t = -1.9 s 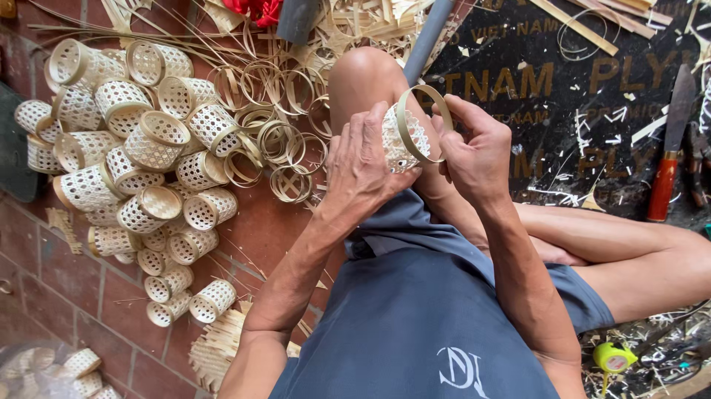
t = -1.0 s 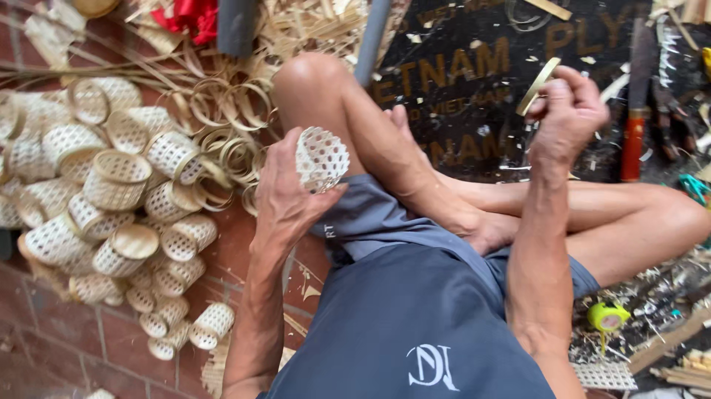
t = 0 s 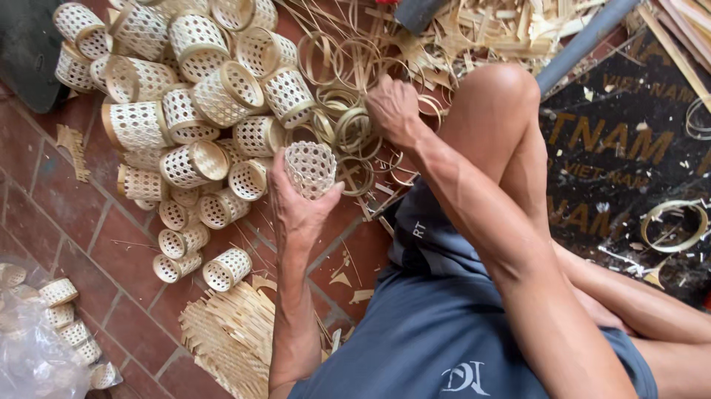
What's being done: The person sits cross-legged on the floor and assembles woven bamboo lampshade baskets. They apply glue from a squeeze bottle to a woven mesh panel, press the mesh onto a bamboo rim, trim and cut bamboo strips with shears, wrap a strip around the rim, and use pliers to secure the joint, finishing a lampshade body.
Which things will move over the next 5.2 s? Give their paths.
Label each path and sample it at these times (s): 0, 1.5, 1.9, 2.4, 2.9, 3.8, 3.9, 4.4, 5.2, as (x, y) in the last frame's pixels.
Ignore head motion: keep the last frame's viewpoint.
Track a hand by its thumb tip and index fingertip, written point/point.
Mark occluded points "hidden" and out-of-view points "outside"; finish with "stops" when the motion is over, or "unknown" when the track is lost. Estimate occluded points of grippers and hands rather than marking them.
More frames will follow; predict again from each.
woven bamboo mesh cylinder: (309, 170) (536, 220) (516, 197) (512, 201) (501, 208) (498, 213) (499, 212) (509, 210) (511, 203)
greenish bamboo ring: (674, 226) (674, 226) (674, 226) (674, 226) (674, 226) (658, 240) (665, 232) (663, 245) (552, 196)
tan bamboo ring: (391, 80) (553, 207) (536, 199) (527, 193) (496, 210) (489, 222) (490, 221) (496, 213) (495, 204)
left hand: (341, 187)/(277, 147) (526, 236)/(557, 189) (503, 216)/(520, 154) (502, 227)/(523, 166) (498, 241)/(505, 183) (490, 240)/(507, 186) (488, 240)/(506, 184) (509, 239)/(514, 177) (502, 234)/(521, 168)
right hand: (385, 102)/(387, 100) (580, 228)/(576, 225) (531, 224)/(543, 213) (515, 225)/(535, 213) (479, 245)/(522, 176) (633, 252)/(642, 253) (667, 264)/(670, 261) outside/(701, 291) (553, 224)/(566, 211)

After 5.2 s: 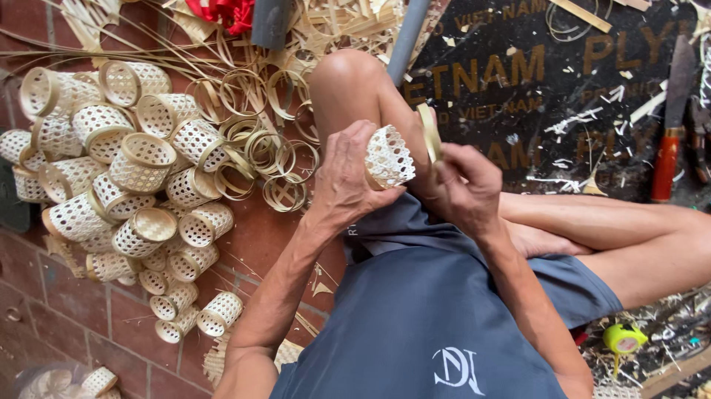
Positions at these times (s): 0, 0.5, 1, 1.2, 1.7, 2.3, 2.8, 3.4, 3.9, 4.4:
woven bamboo mesh cylinder: (387, 157) (384, 158) (384, 159) (384, 163) (374, 161) (404, 157) (453, 174) (457, 184) (465, 179) (525, 151)
greenish bamboo ring: (430, 136) (387, 155) (385, 157) (385, 163) (371, 162) (400, 160) (463, 176) (476, 182) (481, 180) (529, 149)
tan bamboo ring: (372, 164) (371, 167) (371, 165) (368, 168) (359, 168) (389, 171) (438, 183) (418, 191) (438, 183) (520, 145)
left hand: (398, 188)/(372, 122) (389, 185)/(366, 124) (394, 189)/(368, 127) (389, 196)/(365, 133) (381, 194)/(353, 128) (399, 193)/(385, 125) (454, 221)/(449, 149) (446, 219)/(438, 162) (457, 236)/(464, 144) (494, 146)/(499, 118)
right hand: (439, 163)/(442, 146) (403, 185)/(403, 166) (388, 188)/(390, 159) (386, 198)/(410, 124) (379, 189)/(381, 139) (415, 166)/(420, 170) (470, 179)/(474, 187) (491, 185)/(487, 192) (495, 181)/(488, 188) (503, 169)/(512, 178)

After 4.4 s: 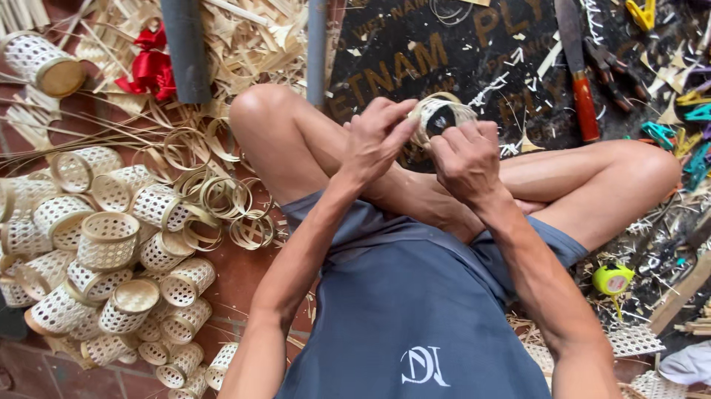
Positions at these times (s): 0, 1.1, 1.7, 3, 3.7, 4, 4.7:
woven bamboo mesh cylinder: (441, 122) (441, 129) (443, 134) (441, 140) (441, 145) (443, 146) (442, 151)
greenish bamboo ring: (442, 119) (441, 127) (443, 134) (441, 140) (442, 143) stops
tan bamboo ring: (438, 117) hidden (443, 129) (438, 135) hidden hidden hidden
left hand: (415, 125)/(411, 100) (433, 120)/(425, 105) (433, 121)/(431, 132) (431, 128)/(406, 99) (434, 121)/(444, 111) (433, 123)/(442, 120) (434, 121)/(432, 124)
right hand: (428, 144)/(438, 149) (436, 153)/(443, 150) (465, 120)/(461, 115) (464, 152)/(481, 139) (461, 128)/(461, 119) (458, 122)/(460, 110) (458, 133)/(459, 125)

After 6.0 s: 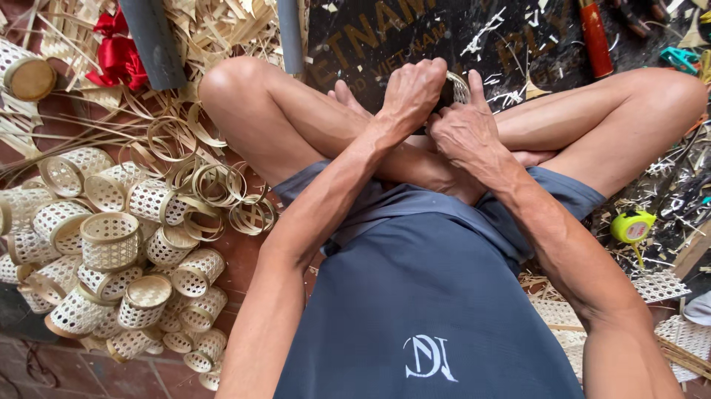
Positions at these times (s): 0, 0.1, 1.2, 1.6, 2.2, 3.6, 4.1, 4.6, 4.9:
woven bamboo mesh cylinder: (450, 98) (449, 97) (439, 108) (438, 108) (441, 113) (434, 115) (432, 105) (458, 113) (454, 98)
greenish bamboo ring: (453, 94) (453, 94) (440, 106) (439, 106) (441, 111) (434, 118) (432, 112) (460, 151) (455, 115)
tan bamboo ring: hidden hidden hidden hidden hidden (437, 83) (432, 75) (455, 72) (451, 60)
left hand: (436, 70)/(434, 71) (436, 71)/(434, 73) (426, 82)/(424, 85) (425, 83)/(424, 86) (429, 83)/(426, 86) (419, 95)/(418, 79) (418, 88)/(420, 82) (430, 166)/(411, 144) (427, 121)/(423, 92)
right hand: (435, 123)/(440, 126) (431, 126)/(435, 126) (453, 88)/(456, 84) (451, 83)/(452, 80) (442, 81)/(452, 87) (444, 106)/(450, 78) (445, 94)/(445, 77) (500, 135)/(500, 113) (483, 94)/(483, 79)

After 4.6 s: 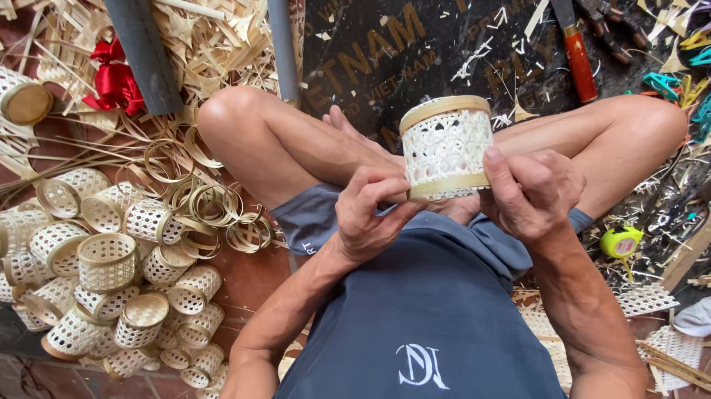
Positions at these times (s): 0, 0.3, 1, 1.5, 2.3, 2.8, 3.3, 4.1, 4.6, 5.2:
woven bamboo mesh cylinder: (448, 149) (445, 128) (441, 116) (441, 115) (444, 115) (450, 109) (450, 109) (444, 106) (440, 105) (439, 99)
greenish bamboo ring: (450, 185) (446, 145) (441, 117) (441, 115) (444, 115) (450, 109) (450, 109) (444, 106) (440, 104) (439, 99)
tan bamboo ring: (444, 109) (441, 91) (440, 109) (439, 110) (441, 109) hidden hidden hidden hidden (436, 93)
left hand: (421, 196)/(403, 178) (419, 149)/(415, 121) (426, 106)/(420, 94) (427, 101)/(424, 94) (424, 124)/(410, 98) (426, 80)/(430, 80) (433, 82)/(453, 60) (424, 90)/(421, 80) (429, 87)/(424, 78) (420, 109)/(413, 104)
right hand: (489, 167)/(488, 150) (473, 123)/(472, 110) (454, 93)/(466, 100) (452, 89)/(463, 93) (464, 126)/(477, 100) (469, 90)/(469, 75) (466, 92)/(464, 69) (454, 74)/(467, 81) (445, 74)/(469, 87) (461, 110)/(467, 106)

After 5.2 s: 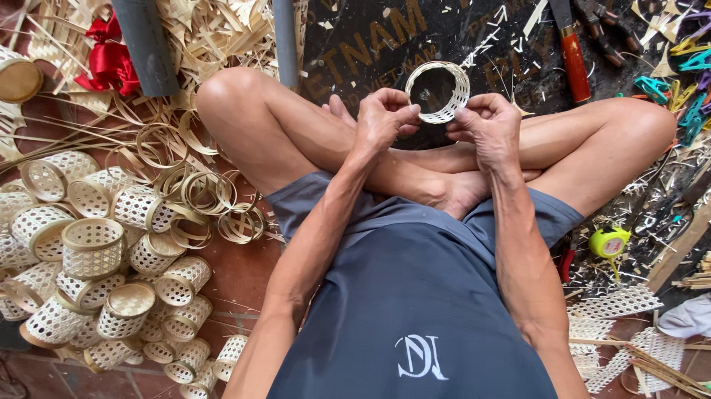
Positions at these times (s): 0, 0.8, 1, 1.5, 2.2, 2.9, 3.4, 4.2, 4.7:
woven bamboo mesh cylinder: (438, 92) (442, 73) stops
greenish bamboo ring: (438, 92) (443, 76) stops
long narrow grey pipe: (286, 44) (286, 44) outside outside outside outside (443, 91) (459, 87) (542, 244)
thin flat bamboo strip: hidden hidden hidden outside outside (585, 54) (539, 191) (484, 151) (485, 207)
left hand: (418, 103)/(411, 99) (356, 55)/(354, 49) outside (294, 6)/outside outside (374, 31)/(410, 41) (394, 132)/(447, 128) (406, 131)/(435, 113) (456, 215)/(495, 212)
right hand: (459, 105)/(465, 101) (540, 30)/(539, 30) outside outside outside (555, 42)/(559, 26) outside/(686, 186) (559, 195)/(549, 171) (513, 144)/(469, 131)

